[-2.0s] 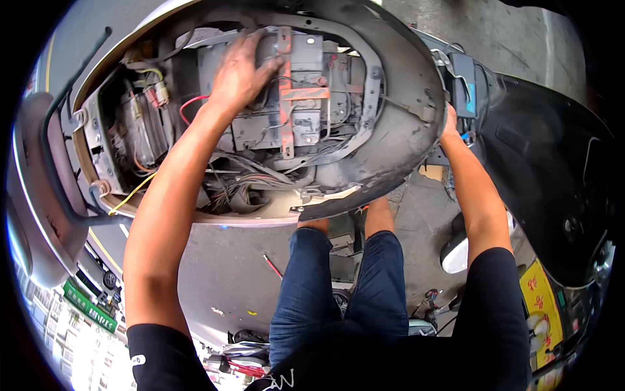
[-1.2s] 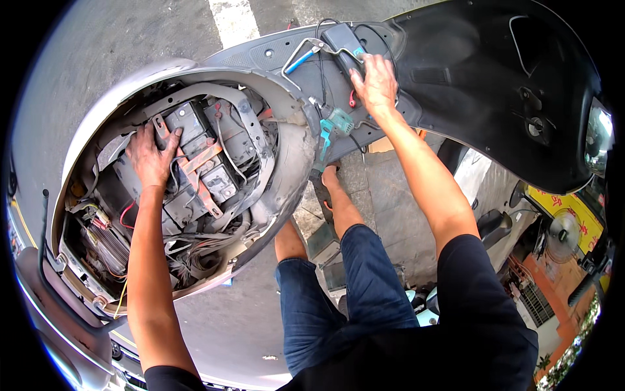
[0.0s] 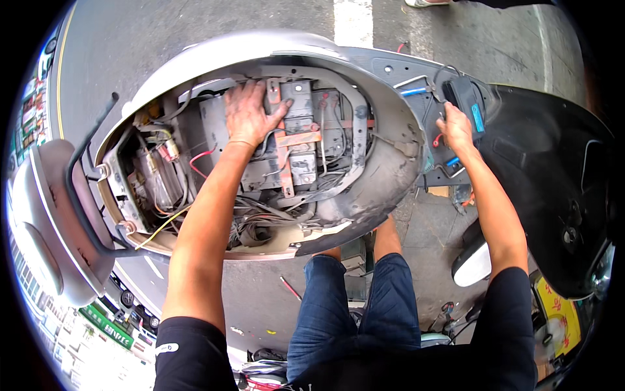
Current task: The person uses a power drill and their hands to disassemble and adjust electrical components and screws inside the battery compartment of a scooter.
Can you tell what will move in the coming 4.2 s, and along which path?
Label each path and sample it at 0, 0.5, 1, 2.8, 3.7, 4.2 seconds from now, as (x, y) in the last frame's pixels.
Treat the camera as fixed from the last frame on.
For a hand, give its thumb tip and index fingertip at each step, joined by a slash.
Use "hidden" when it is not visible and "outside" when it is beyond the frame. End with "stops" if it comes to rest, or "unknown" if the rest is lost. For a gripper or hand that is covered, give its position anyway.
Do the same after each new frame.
left hand: (286, 104)/(260, 84) (291, 102)/(272, 81) (293, 105)/(272, 81) (288, 101)/(278, 84) (281, 94)/(276, 79) (282, 98)/(272, 81)
right hand: (439, 118)/(445, 111) (293, 98)/(296, 81) (280, 88)/(281, 75) (285, 89)/(288, 77) (292, 85)/(296, 69) (277, 89)/(278, 73)

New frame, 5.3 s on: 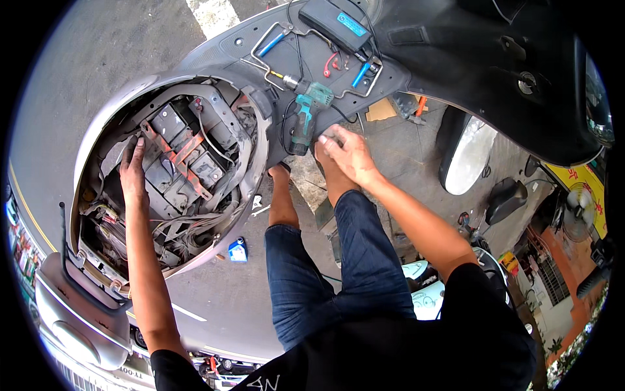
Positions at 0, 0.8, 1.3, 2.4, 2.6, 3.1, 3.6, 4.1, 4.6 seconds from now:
teal cordless drill: (309, 104) (361, 113) (343, 146) (366, 151) (385, 151) (411, 161) (410, 160) (413, 155) (420, 137)
left hand: (140, 143)/(134, 138) (295, 179)/(294, 172) (326, 116)/(320, 122) (346, 113)/(355, 120) (351, 117)/(356, 129) (351, 73)/(341, 60) (343, 69)/(341, 62) (347, 74)/(344, 68) (361, 160)/(365, 155)
right hand: (319, 143)/(326, 139) (361, 119)/(358, 120) (342, 160)/(342, 151) (356, 175)/(354, 160) (368, 163)/(371, 155) (395, 171)/(400, 166) (395, 168)/(403, 161) (400, 161)/(406, 155) (404, 144)/(400, 132)

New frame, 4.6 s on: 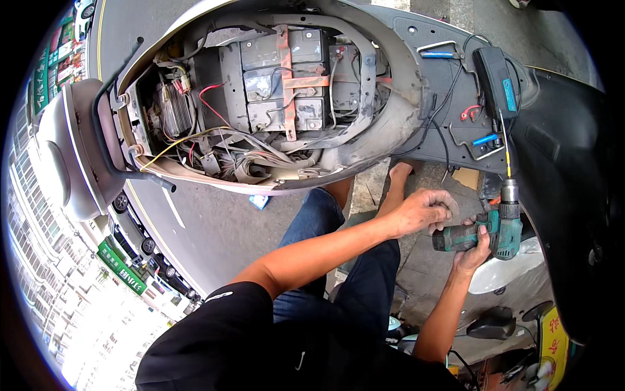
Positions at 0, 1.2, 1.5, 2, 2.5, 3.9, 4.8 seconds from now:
teal cordless drill: (498, 232) (384, 248) (373, 240) (332, 218) (332, 214) (379, 194) (372, 183)
left hand: (450, 214)/(454, 212) (263, 125)/(260, 113) (266, 130)/(257, 117) (264, 127)/(259, 120) (269, 126)/(262, 119) (325, 65)/(335, 52) (300, 94)/(305, 88)
right hand: (484, 226)/(486, 214) (356, 267)/(365, 242) (347, 258)/(357, 239) (320, 243)/(330, 226) (318, 242)/(328, 220) (351, 210)/(368, 191) (346, 208)/(360, 180)

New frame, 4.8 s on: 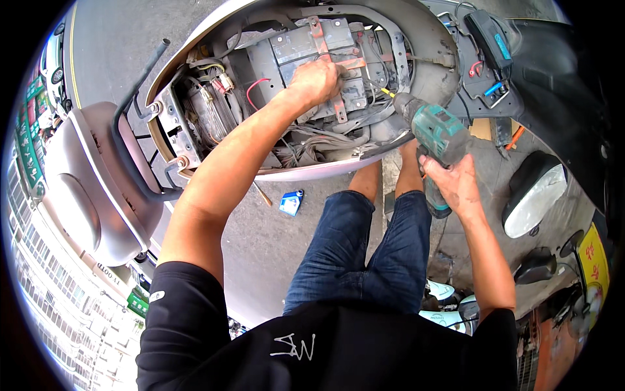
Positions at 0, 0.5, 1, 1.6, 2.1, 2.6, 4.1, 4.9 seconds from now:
teal cordless drill: (437, 135) (452, 133) (467, 129) (477, 158) (507, 134) (497, 116) (522, 116) (520, 116)
small metal screw: hidden hidden hidden (312, 82) (339, 36) (321, 17) outside (364, 24)
left hand: (337, 80)/(337, 75) (298, 71)/(310, 78) (281, 96)/(292, 89) (299, 82)/(308, 79) (325, 29)/(335, 28) (308, 15)/(317, 11) (352, 47)/(358, 53) (356, 65)/(355, 67)
right hand: (424, 161)/(425, 137) (438, 154)/(440, 129) (448, 160)/(443, 125) (458, 190)/(450, 155) (490, 164)/(472, 133) (489, 138)/(461, 110) (522, 137)/(491, 95) (512, 141)/(491, 108)

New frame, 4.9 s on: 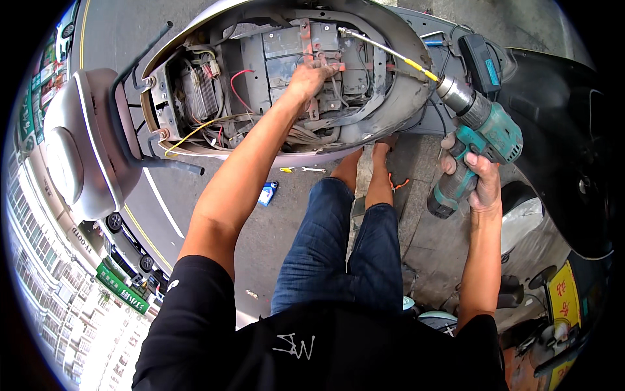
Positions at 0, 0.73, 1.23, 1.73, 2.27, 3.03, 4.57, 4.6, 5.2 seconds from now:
teal cordless drill: (485, 134) (438, 128) (411, 138) (373, 161) (367, 144) (364, 141) (358, 151) stops
small metal screw: (343, 31) (312, 99) hidden hidden hidden hidden hidden hidden hidden
left hand: (338, 68)/(339, 70) (316, 101)/(321, 101) (315, 108)/(325, 102) (320, 110)/(327, 103) (328, 112)/(327, 109) (352, 105)/(354, 96) (359, 115)/(359, 101) stops
right hand: (471, 156)/(457, 124) (429, 155)/(423, 133) (406, 169)/(403, 134) (384, 181)/(385, 133) (389, 165)/(380, 120) (387, 161)/(380, 119) (382, 167)/(371, 127) stops

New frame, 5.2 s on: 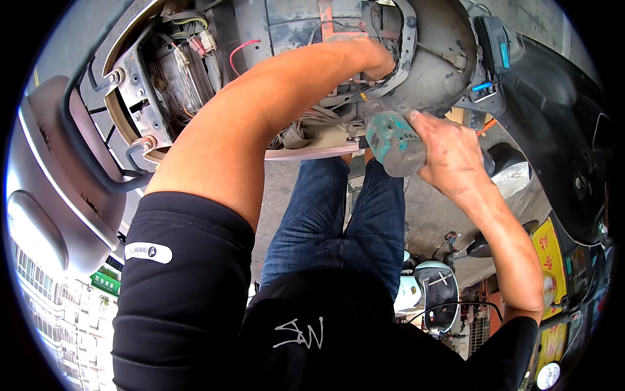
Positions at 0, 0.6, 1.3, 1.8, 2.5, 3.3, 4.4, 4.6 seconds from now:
teal cordless drill: (394, 142) (393, 145) (478, 163) (476, 164) (483, 179) (515, 136) (432, 36) (419, 26)
small metal screw: hidden hidden hidden (313, 63) (329, 89) (356, 24) outside outside
left hand: (370, 86)/(369, 73) (387, 77)/(378, 70) (279, 90)/(296, 93) (303, 63)/(318, 58) (324, 78)/(332, 85) (328, 5)/(344, 12) outside outside
right hand: (425, 157)/(413, 119) (421, 166)/(411, 125) (456, 191)/(460, 161) (453, 191)/(455, 171) (476, 187)/(477, 147) (508, 159)/(486, 133) (418, 63)/(405, 41) (401, 55)/(393, 34)

